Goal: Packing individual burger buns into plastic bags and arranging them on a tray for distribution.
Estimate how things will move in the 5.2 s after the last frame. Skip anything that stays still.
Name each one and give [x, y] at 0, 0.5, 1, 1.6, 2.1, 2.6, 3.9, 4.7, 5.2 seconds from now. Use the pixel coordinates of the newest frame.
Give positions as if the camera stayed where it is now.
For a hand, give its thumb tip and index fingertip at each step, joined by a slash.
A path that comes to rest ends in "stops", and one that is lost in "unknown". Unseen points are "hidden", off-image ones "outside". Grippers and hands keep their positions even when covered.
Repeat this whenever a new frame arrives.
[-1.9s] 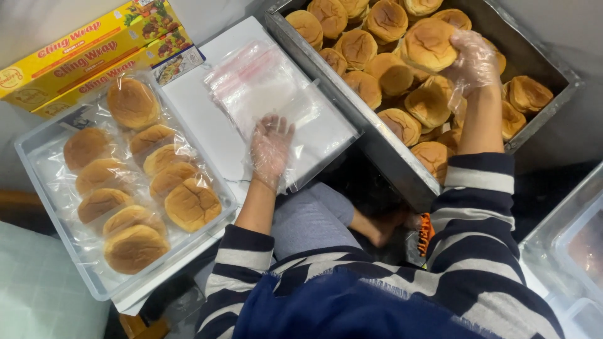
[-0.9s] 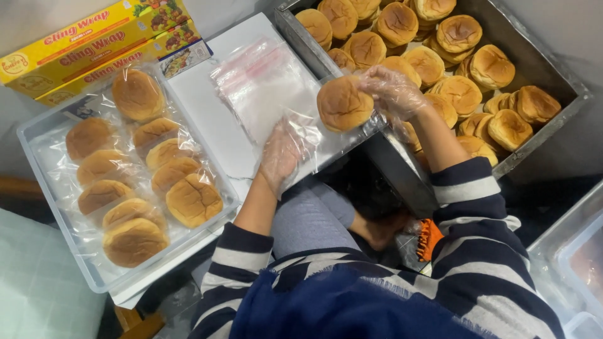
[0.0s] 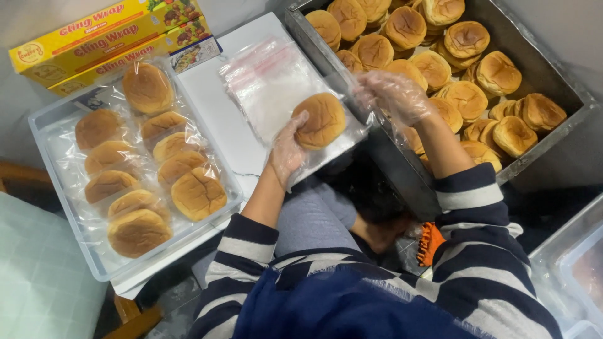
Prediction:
golden burger bun: [319, 121] [297, 108] [315, 130] [304, 132] [302, 127] [305, 129] [295, 128] [306, 138] [307, 140]
clear plastic bag: [325, 118] [301, 107] [314, 127] [306, 122] [305, 117] [307, 119] [299, 128] [307, 137] [308, 140]
left hand: [307, 111]/[313, 111] [285, 106]/[286, 100] [282, 121]/[278, 119] [276, 107]/[286, 110] [279, 101]/[276, 100] [277, 111]/[282, 112] [264, 115]/[269, 118] [267, 117]/[260, 119] [300, 145]/[290, 127]
right hand: [370, 77]/[357, 78] [325, 97]/[328, 101] [337, 99]/[341, 101] [333, 102]/[336, 102] [335, 97]/[339, 94] [335, 97]/[342, 94] [327, 104]/[326, 105] [332, 103]/[334, 107] [334, 100]/[335, 105]

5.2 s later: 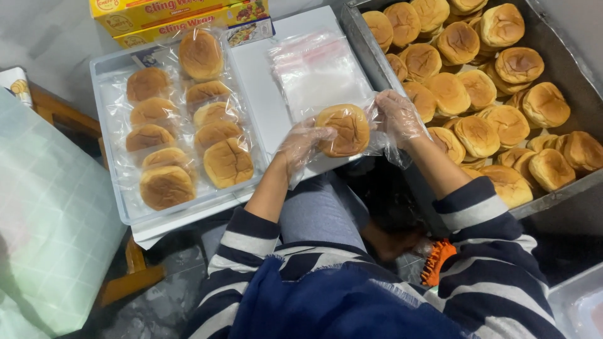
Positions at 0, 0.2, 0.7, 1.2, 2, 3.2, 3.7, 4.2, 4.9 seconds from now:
golden burger bun: [342, 130] [340, 129] [338, 132] [128, 88] [122, 65] [143, 63] [141, 61] [149, 67] [149, 67]
clear plastic bag: [343, 130] [341, 129] [339, 132] [124, 89] [121, 65] [143, 63] [140, 60] [147, 67] [147, 67]
translucent plastic tray: [178, 127] [178, 127] [178, 127] [178, 127] [178, 127] [178, 127] [178, 127] [205, 122] [202, 125]
left hand: [336, 132]/[329, 114] [335, 131]/[327, 113] [322, 128]/[320, 124] [115, 79]/[110, 76] [116, 59]/[107, 59] [110, 44]/[106, 48] [122, 59]/[123, 68] [103, 55]/[103, 57] [117, 99]/[117, 102]
right hand: [376, 97]/[376, 102] [375, 92]/[372, 98] [362, 103]/[366, 110] [372, 98]/[363, 105] [361, 104]/[356, 112] [350, 108]/[348, 116] [348, 110]/[348, 120] [344, 109]/[344, 118] [343, 115]/[346, 122]

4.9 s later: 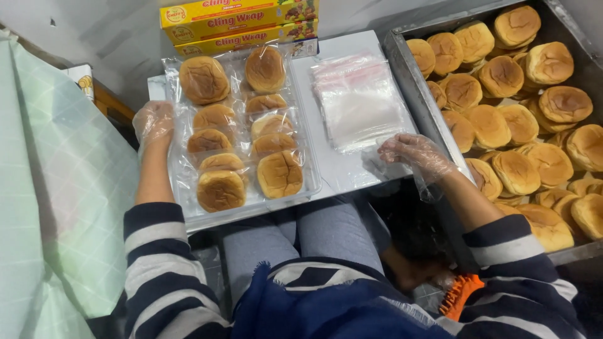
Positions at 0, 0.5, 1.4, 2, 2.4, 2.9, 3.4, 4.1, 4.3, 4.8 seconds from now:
clear plastic bag: hidden hidden [355, 101] [355, 101] [356, 101] [358, 108] [365, 129] [369, 140] [369, 141] [370, 136]
left hand: [168, 105]/[166, 107] [157, 104]/[160, 106] [375, 157]/[373, 134] [371, 160]/[368, 137] [370, 160]/[367, 138] [365, 156]/[358, 130] [356, 140]/[333, 134] [342, 131]/[350, 120] [344, 131]/[351, 119] [342, 122]/[349, 118]
right hand: [382, 143]/[384, 150] [390, 133]/[393, 142] [393, 121]/[389, 111] [384, 127]/[384, 115] [387, 124]/[388, 120] [396, 114]/[396, 114] [369, 160]/[368, 161] [391, 134]/[396, 131] [393, 132]/[397, 129] [408, 120]/[399, 116]

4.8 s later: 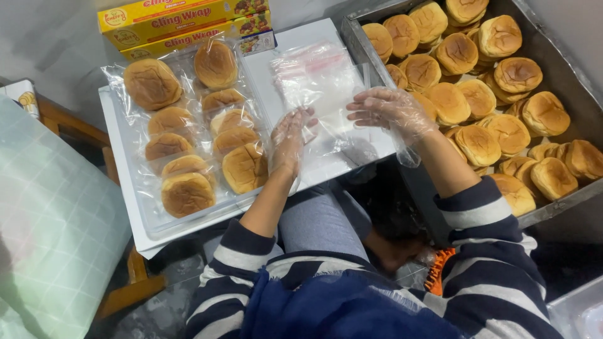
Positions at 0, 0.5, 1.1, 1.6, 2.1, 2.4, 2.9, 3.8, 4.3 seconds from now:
clear plastic bag: [332, 122] [334, 134] [342, 141] [343, 147] [334, 144] [331, 144] [298, 133] [289, 138] [286, 141]
left hand: [301, 111]/[309, 107] [301, 115]/[319, 103] [323, 109]/[341, 105] [321, 111]/[339, 90] [304, 105]/[326, 87] [306, 99]/[328, 82] [265, 90]/[284, 89] [279, 104]/[283, 101] [279, 107]/[283, 104]
right hand: [364, 102]/[356, 99] [373, 106]/[340, 116] [354, 115]/[320, 128] [345, 130]/[316, 154] [357, 116]/[318, 121] [360, 112]/[317, 119] [389, 82]/[351, 83] [573, 92]/[550, 73] [501, 103]/[499, 104]

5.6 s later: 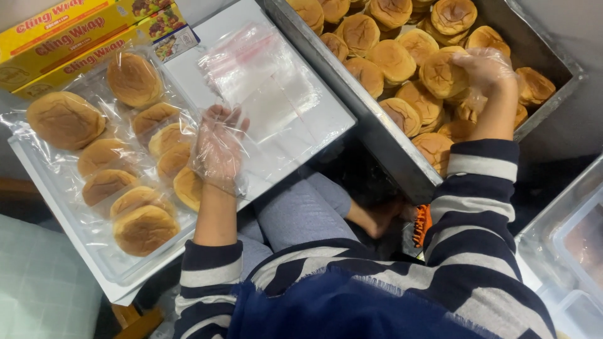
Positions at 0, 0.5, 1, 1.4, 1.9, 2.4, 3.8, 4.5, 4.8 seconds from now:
golden burger bun: [445, 73] [447, 75] [449, 77] [449, 77] [467, 56] [420, 28] [290, 117] [246, 106] [256, 97]
clear plastic bag: [236, 148] [234, 148] [235, 151] [235, 151] [235, 153] [236, 149] [288, 125] [253, 103] [257, 105]
left hand: [212, 111]/[219, 110] [214, 110]/[219, 109] [213, 113]/[219, 113] [213, 114]/[218, 113] [213, 116]/[220, 114] [213, 114]/[220, 111] [252, 111]/[270, 99] [231, 111]/[232, 104] [235, 106]/[239, 97]
right hand: [453, 57]/[457, 68] [453, 53]/[435, 59] [460, 75]/[500, 65] [442, 71]/[472, 60] [465, 59]/[484, 49] [424, 30]/[438, 19] [307, 102]/[294, 90] [331, 45]/[304, 70] [292, 84]/[292, 86]

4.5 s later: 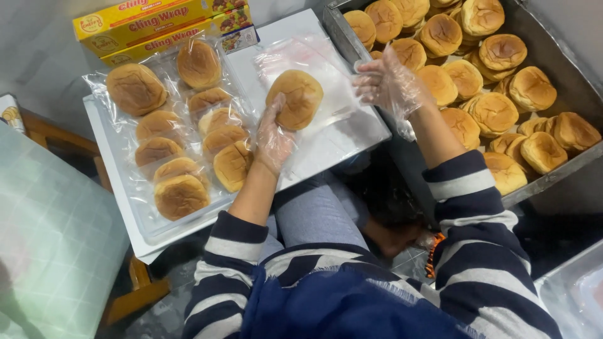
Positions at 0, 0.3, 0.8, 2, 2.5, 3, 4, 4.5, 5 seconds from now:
golden burger bun: [294, 99] [304, 93] [325, 109] [309, 113] [308, 109] [305, 111] [296, 120] [274, 69] [251, 32]
clear plastic bag: [301, 96] [305, 99] [324, 105] [313, 105] [312, 99] [308, 103] [294, 117] [271, 65] [248, 29]
left hand: [281, 99]/[283, 94] [286, 96]/[290, 88] [296, 89]/[295, 89] [276, 89]/[286, 91] [276, 90]/[287, 90] [281, 93]/[276, 79] [252, 95]/[256, 95] [187, 84]/[193, 88] [194, 89]/[190, 89]
right hand: [388, 50]/[355, 72] [344, 82]/[341, 85] [355, 79]/[355, 81] [344, 85]/[359, 84] [344, 87]/[344, 73] [344, 85]/[340, 79] [319, 96]/[318, 97] [295, 38]/[296, 48] [275, 11]/[277, 18]

